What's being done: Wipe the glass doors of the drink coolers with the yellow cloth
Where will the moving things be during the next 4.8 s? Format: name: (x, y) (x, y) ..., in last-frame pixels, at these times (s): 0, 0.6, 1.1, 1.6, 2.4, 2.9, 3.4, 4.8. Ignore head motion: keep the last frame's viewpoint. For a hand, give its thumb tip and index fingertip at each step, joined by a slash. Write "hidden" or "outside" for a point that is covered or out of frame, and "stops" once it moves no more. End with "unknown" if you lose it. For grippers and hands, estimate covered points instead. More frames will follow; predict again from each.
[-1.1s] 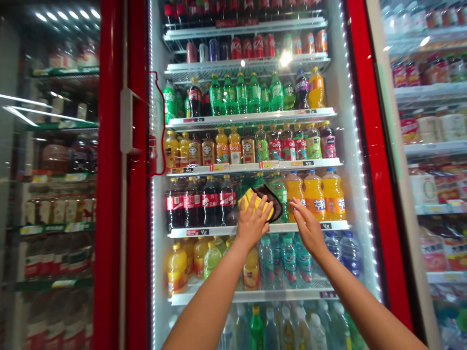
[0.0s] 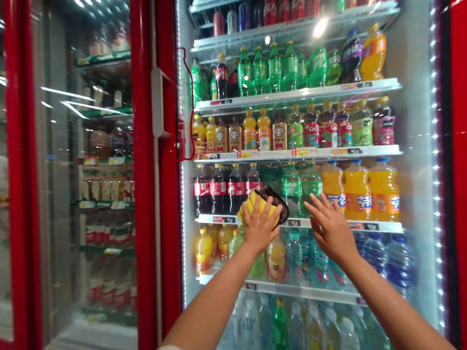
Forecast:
yellow and dark grey cloth: (263, 206) (249, 203) (223, 210) (212, 222) (206, 234) (246, 229) (293, 233) (395, 235)
left hand: (278, 222)/(280, 203) (260, 223)/(263, 205) (232, 224)/(233, 207) (221, 235)/(221, 218) (220, 236)/(215, 221) (261, 237)/(261, 220) (303, 253)/(316, 236) (390, 254)/(427, 243)
right hand: (314, 219)/(302, 203) (285, 225)/(272, 208) (259, 236)/(244, 220) (251, 244)/(237, 231) (274, 257)/(263, 239) (312, 260)/(300, 237) (352, 265)/(337, 238) outside/(453, 239)

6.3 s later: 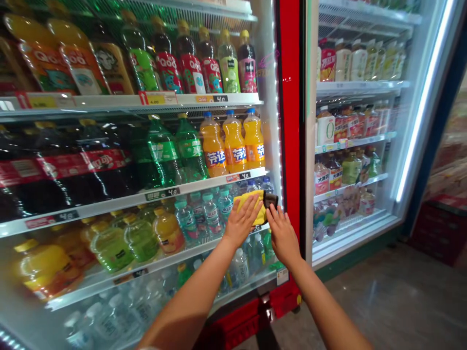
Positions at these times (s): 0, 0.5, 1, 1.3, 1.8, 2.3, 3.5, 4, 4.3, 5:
yellow and dark grey cloth: (255, 206) (225, 222) (206, 227) (205, 242) (171, 259) (133, 275) (41, 298) (14, 323) outside outside
left hand: (252, 226)/(261, 206) (228, 239)/(232, 217) (204, 250)/(206, 228) (205, 261)/(205, 240) (174, 279)/(172, 256) (142, 294)/(139, 268) (53, 320)/(38, 295) (15, 349)/outside outside outside
right hand: (279, 233)/(266, 211) (244, 234)/(239, 214) (214, 241)/(216, 221) (210, 254)/(211, 233) (179, 272)/(171, 253) (146, 288)/(124, 273) (53, 314)/(22, 301) (28, 336)/outside outside outside

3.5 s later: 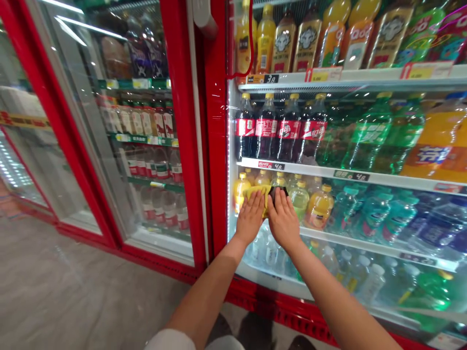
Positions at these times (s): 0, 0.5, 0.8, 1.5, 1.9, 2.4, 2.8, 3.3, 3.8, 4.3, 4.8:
yellow and dark grey cloth: (264, 199) (251, 205) (239, 224) (252, 237) (252, 236) (283, 241) (307, 237) (343, 243) (391, 270) (427, 292) (434, 286)
left hand: (260, 215)/(262, 196) (244, 219)/(248, 201) (238, 237)/(240, 219) (247, 249)/(250, 234) (251, 246)/(250, 236) (279, 254)/(286, 241) (301, 250)/(309, 240) (323, 255)/(334, 246) (347, 272)/(365, 266) (369, 277)/(387, 267) (384, 284)/(405, 274)
right hand: (271, 212)/(265, 196) (257, 217)/(250, 202) (249, 234)/(242, 222) (259, 250)/(253, 236) (258, 250)/(254, 236) (297, 257)/(291, 243) (321, 256)/(315, 241) (345, 257)/(359, 245) (376, 272)/(397, 264) (415, 285)/(451, 283) (424, 279)/(461, 276)

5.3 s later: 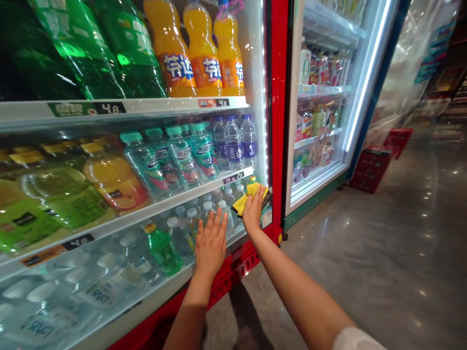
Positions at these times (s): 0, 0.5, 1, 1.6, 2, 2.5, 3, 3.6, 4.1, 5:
yellow and dark grey cloth: (252, 200) (257, 199) (223, 216) (196, 258) (163, 266) (119, 302) (76, 344) outside outside outside
left hand: (222, 235)/(227, 214) (217, 246)/(226, 225) (189, 264)/(189, 244) (137, 306)/(136, 281) (106, 331)/(102, 302) outside/(49, 334) outside outside outside outside
right hand: (253, 195)/(262, 182) (252, 202)/(263, 192) (210, 230)/(215, 210) (192, 271)/(173, 271) (158, 288)/(135, 284) (116, 325)/(79, 333) outside outside outside outside

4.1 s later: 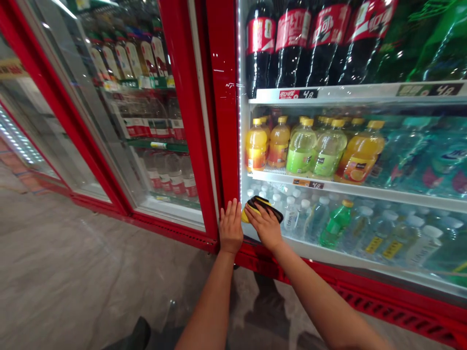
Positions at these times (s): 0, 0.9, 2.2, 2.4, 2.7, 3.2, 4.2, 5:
yellow and dark grey cloth: (262, 211) (277, 229) (407, 250) (407, 261) (458, 262) outside outside outside
left hand: (237, 221)/(240, 203) (252, 229)/(258, 213) (333, 242)/(355, 233) (349, 248)/(374, 243) (373, 254)/(403, 251) (380, 255)/(411, 252) (370, 250)/(399, 243) (386, 247)/(418, 241)
right hand: (255, 223)/(244, 213) (272, 242)/(260, 232) (398, 262)/(378, 247) (407, 267)/(386, 252) (441, 263)/outside outside outside outside

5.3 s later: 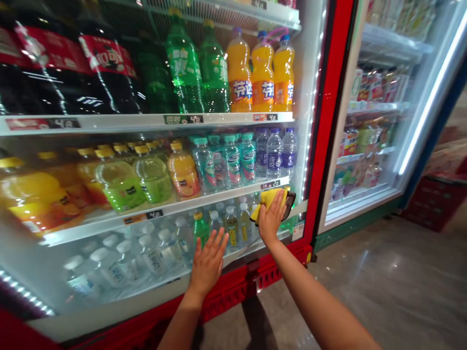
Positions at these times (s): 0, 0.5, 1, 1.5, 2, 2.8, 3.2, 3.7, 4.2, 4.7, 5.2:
yellow and dark grey cloth: (273, 205) (235, 212) (205, 222) (143, 243) (60, 279) outside (16, 320) (0, 329) outside outside outside
left hand: (218, 254)/(227, 234) (191, 261)/(188, 238) (159, 277)/(157, 246) (106, 305)/(95, 270) (52, 338)/(50, 304) outside outside outside outside outside outside
right hand: (263, 208)/(278, 194) (223, 223)/(229, 202) (190, 238)/(192, 214) (133, 265)/(121, 251) (53, 305)/(14, 299) outside outside outside outside outside unknown

